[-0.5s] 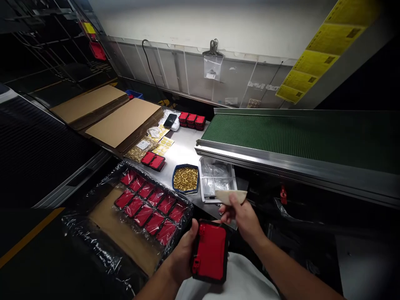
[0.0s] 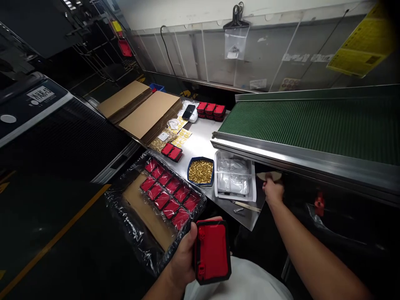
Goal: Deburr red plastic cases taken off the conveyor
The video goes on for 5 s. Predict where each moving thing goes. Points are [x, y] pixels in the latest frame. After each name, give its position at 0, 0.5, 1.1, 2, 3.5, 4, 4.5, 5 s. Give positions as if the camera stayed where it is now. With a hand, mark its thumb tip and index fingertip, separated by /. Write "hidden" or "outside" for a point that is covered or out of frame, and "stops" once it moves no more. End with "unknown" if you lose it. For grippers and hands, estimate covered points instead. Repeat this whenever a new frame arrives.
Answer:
red plastic case with black trim: [212, 250] [214, 236] [213, 247] [210, 262] [206, 252] [199, 256] [202, 257] [202, 244]
left hand: [194, 220]/[219, 220] [218, 261]/[213, 212] [223, 296]/[212, 218] [200, 299]/[200, 220] [204, 235]/[207, 223] [194, 221]/[195, 231] [194, 219]/[215, 226] [177, 213]/[200, 209]

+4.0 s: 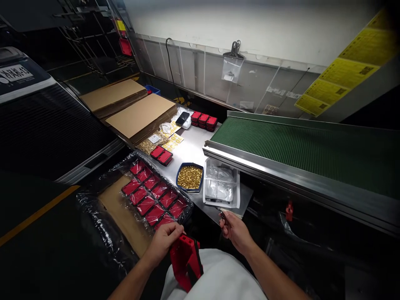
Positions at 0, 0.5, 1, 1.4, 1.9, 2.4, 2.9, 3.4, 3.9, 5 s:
red plastic case with black trim: [186, 262] [189, 262] [191, 248] [187, 252] [187, 254] [191, 257] [192, 252] [195, 253] [198, 267] [202, 263]
small metal clipper: [223, 217] [225, 215] [222, 221] [189, 240] [181, 245] [186, 243] [186, 241] [210, 219] [191, 237] [220, 219]
left hand: [184, 226]/[183, 237] [184, 224]/[203, 230] [168, 217]/[190, 213] [163, 220]/[189, 215] [163, 220]/[191, 216] [169, 220]/[195, 219] [169, 217]/[196, 216] [171, 215]/[197, 216] [181, 217]/[203, 232] [178, 215]/[207, 226]
right hand: [225, 210]/[221, 216] [222, 216]/[222, 220] [222, 218]/[219, 230] [188, 249]/[184, 244] [182, 248]/[181, 259] [188, 246]/[186, 260] [188, 243]/[186, 256] [212, 221]/[207, 230] [197, 245]/[188, 235] [222, 230]/[220, 220]

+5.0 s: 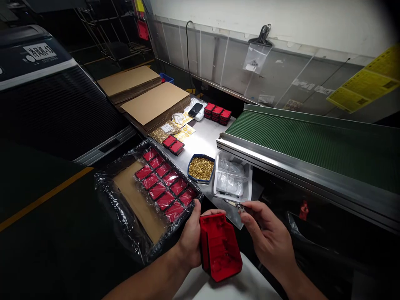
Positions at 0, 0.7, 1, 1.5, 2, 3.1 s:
red plastic case with black trim: [221, 246] [229, 237] [231, 238] [234, 236] [235, 225] [219, 245]
small metal clipper: [240, 208] [245, 207] [241, 208] [239, 204] [256, 205] [247, 213]
left hand: [196, 200]/[224, 213] [215, 221]/[216, 207] [228, 236]/[229, 217] [237, 251]/[232, 227] [235, 240]/[223, 218] [222, 249]/[221, 216]
right hand: [243, 217]/[241, 208] [251, 203]/[241, 215] [247, 202]/[238, 214] [247, 199]/[240, 211] [262, 201]/[251, 207] [248, 214]/[248, 214]

